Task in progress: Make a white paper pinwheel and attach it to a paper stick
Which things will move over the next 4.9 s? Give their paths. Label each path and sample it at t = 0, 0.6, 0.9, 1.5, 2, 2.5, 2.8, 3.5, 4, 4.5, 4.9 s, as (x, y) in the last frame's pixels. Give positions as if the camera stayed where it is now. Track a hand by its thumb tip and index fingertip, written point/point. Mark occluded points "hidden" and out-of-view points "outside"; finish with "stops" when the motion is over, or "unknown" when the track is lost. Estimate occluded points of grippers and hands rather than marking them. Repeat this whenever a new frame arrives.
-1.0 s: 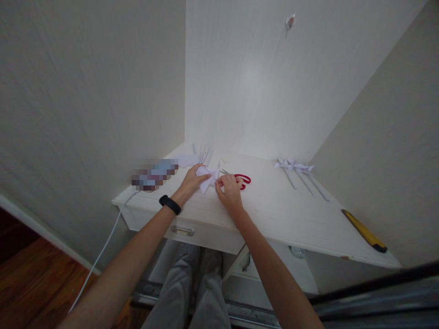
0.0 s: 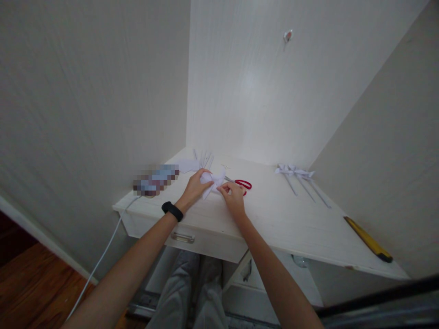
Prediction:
left hand: (212, 182)/(211, 174) (214, 185)/(214, 177) (215, 186)/(214, 177) (216, 186)/(215, 177) (217, 186)/(216, 177) (219, 187)/(217, 177) (217, 187)/(216, 176) (217, 187)/(215, 176) (217, 187)/(214, 174) (211, 172)/(214, 177) (213, 175)/(214, 178)

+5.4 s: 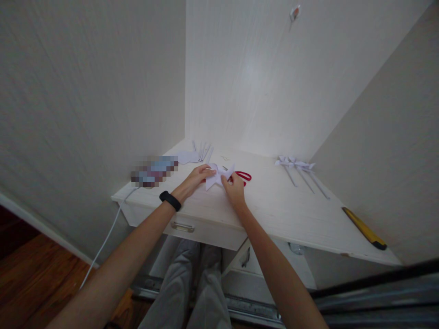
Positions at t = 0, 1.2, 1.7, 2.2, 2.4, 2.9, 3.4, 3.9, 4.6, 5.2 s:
left hand: (216, 172)/(217, 171) (216, 174)/(217, 171) (220, 179)/(219, 174) (219, 177)/(219, 174) (221, 179)/(221, 176) (221, 181)/(219, 177) (217, 174)/(218, 174) (217, 172)/(219, 173) (219, 178)/(216, 176) (219, 179)/(212, 176)

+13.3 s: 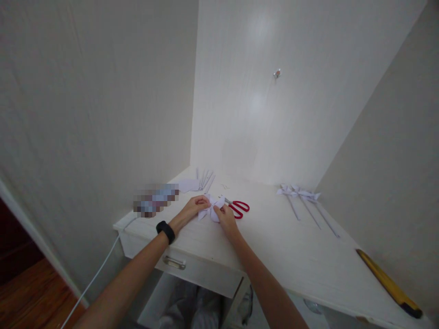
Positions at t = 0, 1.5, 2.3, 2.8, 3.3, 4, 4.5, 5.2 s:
white paper pinwheel head: (212, 207) (229, 183) (227, 183) (229, 184) (227, 183) (224, 183) stops
left hand: (212, 206)/(209, 205) (228, 180)/(226, 181) (228, 183)/(223, 185) (227, 184)/(226, 182) (226, 185)/(220, 178) (226, 183)/(217, 176) (225, 179)/(218, 175) (225, 179)/(217, 176)
right hand: (215, 207)/(213, 209) (232, 182)/(230, 187) (230, 182)/(230, 181) (232, 182)/(233, 181) (233, 182)/(237, 175) (234, 188)/(229, 177) (233, 191)/(226, 180) (232, 192)/(224, 185)

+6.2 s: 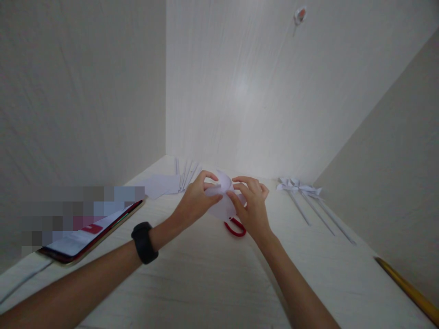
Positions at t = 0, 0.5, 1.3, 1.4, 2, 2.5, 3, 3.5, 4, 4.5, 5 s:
left hand: (222, 197)/(217, 181) (222, 197)/(218, 180) (226, 197)/(218, 180) (226, 197)/(218, 180) (221, 187)/(212, 176) (222, 186)/(213, 175) (224, 188)/(215, 176) (225, 187)/(216, 175) (226, 189)/(216, 176) stops
right hand: (229, 192)/(229, 191) (231, 191)/(228, 190) (231, 191)/(232, 188) (231, 191)/(232, 188) (248, 184)/(246, 178) (232, 195)/(230, 187) (231, 193)/(230, 185) (239, 187)/(236, 188) (232, 191)/(233, 186) stops

